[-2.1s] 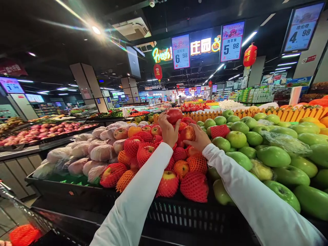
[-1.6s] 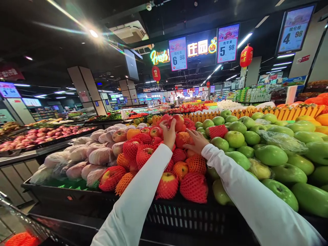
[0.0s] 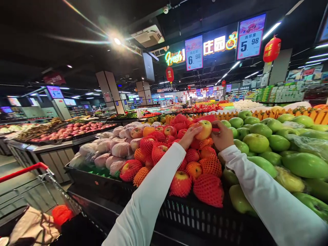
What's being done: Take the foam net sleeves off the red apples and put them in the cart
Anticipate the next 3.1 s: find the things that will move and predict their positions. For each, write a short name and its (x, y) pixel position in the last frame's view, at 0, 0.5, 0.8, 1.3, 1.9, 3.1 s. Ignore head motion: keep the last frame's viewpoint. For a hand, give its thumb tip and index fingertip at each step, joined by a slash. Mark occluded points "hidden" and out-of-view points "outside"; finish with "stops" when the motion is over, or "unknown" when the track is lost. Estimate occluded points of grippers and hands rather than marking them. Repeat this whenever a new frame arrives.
red and yellow apple: (203, 129) (199, 126) (201, 128) (201, 127) (193, 127) (215, 127)
red foam net sleeve: (210, 121) (211, 128) (218, 127) (209, 124) (197, 125) (219, 126)
left hand: (203, 127)/(206, 128) (198, 122)/(201, 124) (202, 125)/(203, 127) (210, 136)/(198, 124) (204, 135)/(188, 117) (205, 137)/(201, 125)
right hand: (211, 133)/(207, 127) (218, 130)/(212, 128) (218, 129)/(218, 127) (209, 135)/(206, 121) (202, 140)/(195, 125) (202, 130)/(205, 124)

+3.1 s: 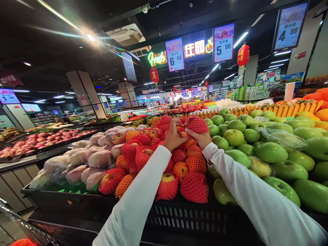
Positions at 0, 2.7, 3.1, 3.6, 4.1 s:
red and yellow apple: (197, 126) (173, 120) (162, 110) (165, 123) (178, 123)
red foam net sleeve: (197, 125) (173, 119) (162, 109) (165, 123) (178, 123)
red apple in thin orange net: (186, 140) (186, 140) (186, 140) (186, 139) (208, 124)
left hand: (189, 136)/(184, 125) (172, 113)/(173, 116) (160, 98)/(161, 105) (170, 127)/(160, 118) (181, 130)/(175, 116)

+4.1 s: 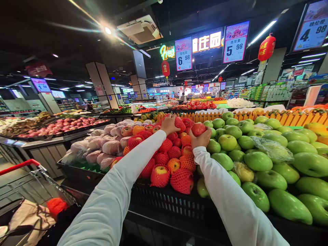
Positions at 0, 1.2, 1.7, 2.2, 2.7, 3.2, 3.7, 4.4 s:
red apple in thin orange net: (198, 130) (206, 125) (192, 128) (189, 130) (179, 135) (182, 135) (184, 134) (181, 134)
left hand: (180, 130)/(176, 117) (200, 121)/(200, 122) (182, 130)/(179, 130) (184, 130)/(181, 133) (176, 129)/(173, 133) (176, 130)/(174, 132) (179, 132)/(178, 132) (173, 130)/(174, 131)
right hand: (191, 131)/(205, 126) (200, 127)/(213, 122) (185, 130)/(191, 125) unknown

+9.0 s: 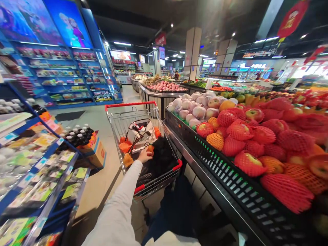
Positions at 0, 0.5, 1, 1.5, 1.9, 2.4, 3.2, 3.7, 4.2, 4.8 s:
yellowish red apple: hidden outside outside outside (325, 128) (320, 121) (326, 128) outside outside outside
orange foam net sleeve: (150, 149) (152, 129) outside (316, 144) (315, 133) (310, 131) (321, 136) outside outside outside
left hand: (152, 157)/(152, 154) (150, 134)/(150, 130) (321, 121)/outside outside outside/(318, 121) outside/(318, 109) (322, 134)/(317, 117) outside (317, 153)/outside outside

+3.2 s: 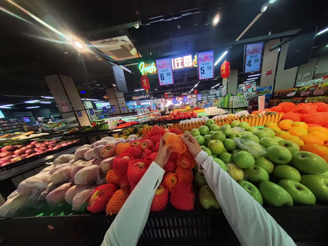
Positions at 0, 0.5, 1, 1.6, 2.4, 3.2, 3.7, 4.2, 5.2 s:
yellowish red apple: (170, 141) (177, 144) (175, 145) (174, 148) (180, 141) (176, 146) (179, 143) stops
orange foam net sleeve: (175, 143) (181, 144) (180, 145) (179, 147) (181, 139) (177, 144) (180, 141) (182, 138) (180, 142)
left hand: (172, 144)/(167, 135) (181, 149)/(177, 137) (178, 154)/(177, 136) (183, 153)/(180, 138) (178, 141)/(178, 136) (172, 143)/(172, 139) (172, 143)/(175, 139) (176, 146)/(176, 138) (186, 152)/(178, 133)
right hand: (181, 136)/(183, 138) (185, 133)/(186, 136) (183, 135)/(184, 136) (182, 134)/(183, 138) (178, 141)/(183, 131) (176, 145)/(175, 138) (183, 135)/(181, 135) (183, 136)/(184, 132) (187, 132)/(180, 131)

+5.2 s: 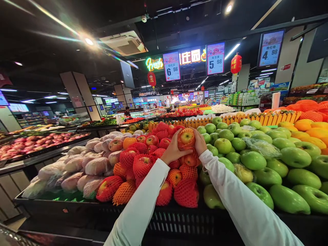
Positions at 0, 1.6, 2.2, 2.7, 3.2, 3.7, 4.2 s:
dark red apple: hidden hidden hidden hidden (169, 135) (165, 124) (186, 138)
left hand: (191, 150)/(183, 130) (174, 139)/(171, 137) unknown
right hand: (193, 129)/(186, 128) (192, 137)/(190, 140) (191, 137)/(189, 143) (191, 137)/(189, 143) (191, 137)/(189, 142) (187, 139)/(190, 136) (181, 143)/(188, 127)

